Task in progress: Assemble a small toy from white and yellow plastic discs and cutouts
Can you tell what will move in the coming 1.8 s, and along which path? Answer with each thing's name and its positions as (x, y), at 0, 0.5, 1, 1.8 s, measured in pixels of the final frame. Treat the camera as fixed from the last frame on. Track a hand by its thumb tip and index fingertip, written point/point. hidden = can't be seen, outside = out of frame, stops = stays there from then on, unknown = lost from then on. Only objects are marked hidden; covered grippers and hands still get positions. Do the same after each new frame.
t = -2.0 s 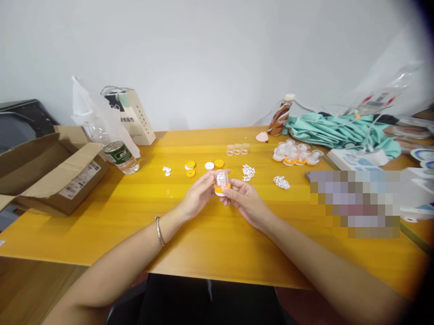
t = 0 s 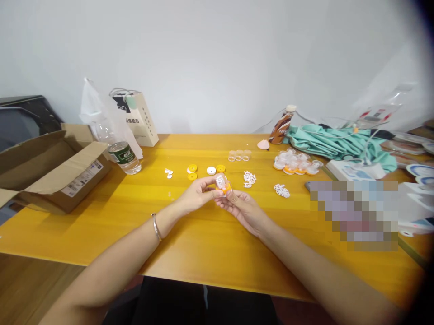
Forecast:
small yellow and white toy with clear dome: (223, 186) (223, 186) (224, 184) (243, 171)
left hand: (226, 192)/(230, 185) (226, 192)/(230, 185) (226, 191)/(232, 181) (235, 210)/(228, 178)
right hand: (227, 192)/(220, 195) (228, 190)/(221, 194) (231, 186)/(219, 194) (245, 172)/(243, 170)

